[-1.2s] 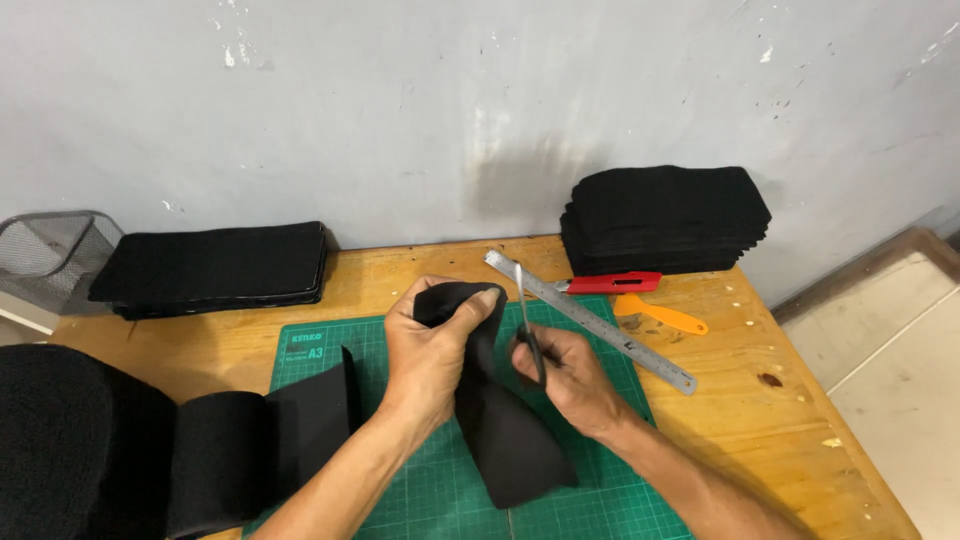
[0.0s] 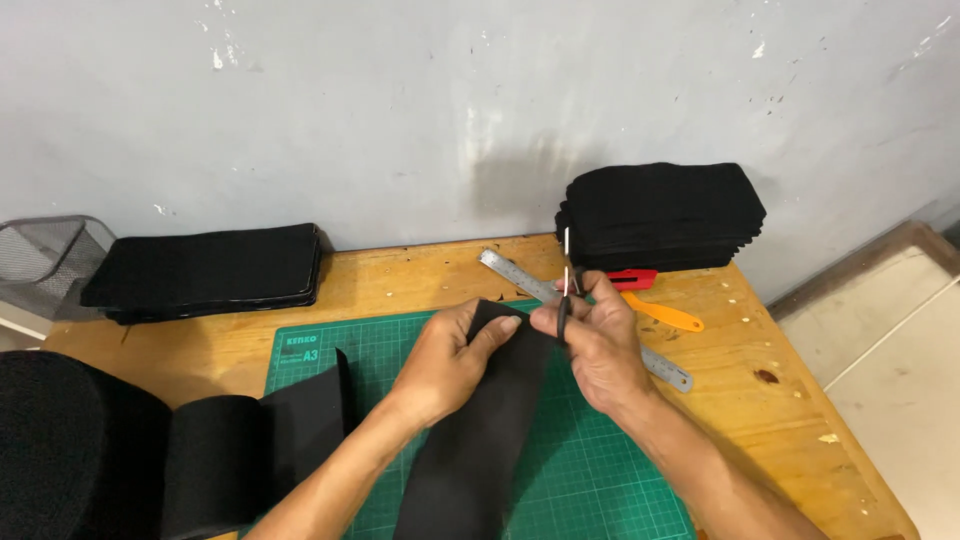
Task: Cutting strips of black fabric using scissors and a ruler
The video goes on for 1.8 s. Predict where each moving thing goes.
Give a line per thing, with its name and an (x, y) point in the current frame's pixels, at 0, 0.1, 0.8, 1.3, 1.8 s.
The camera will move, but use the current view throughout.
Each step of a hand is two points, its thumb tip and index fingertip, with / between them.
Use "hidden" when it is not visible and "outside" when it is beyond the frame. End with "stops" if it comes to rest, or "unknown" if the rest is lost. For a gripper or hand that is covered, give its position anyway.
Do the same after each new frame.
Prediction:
black fabric strip: (477, 428) (473, 423) (473, 296) (437, 309) (395, 279)
black-handled scissors: (567, 288) (591, 270) (593, 271) (537, 315) (510, 341)
left hand: (508, 321)/(507, 341) (499, 320)/(501, 340) (509, 337)/(512, 303) (508, 302)/(491, 311) (468, 284)/(455, 288)
right hand: (535, 313)/(564, 285) (555, 296)/(582, 274) (557, 295)/(583, 280) (504, 342)/(529, 313) (495, 361)/(514, 374)

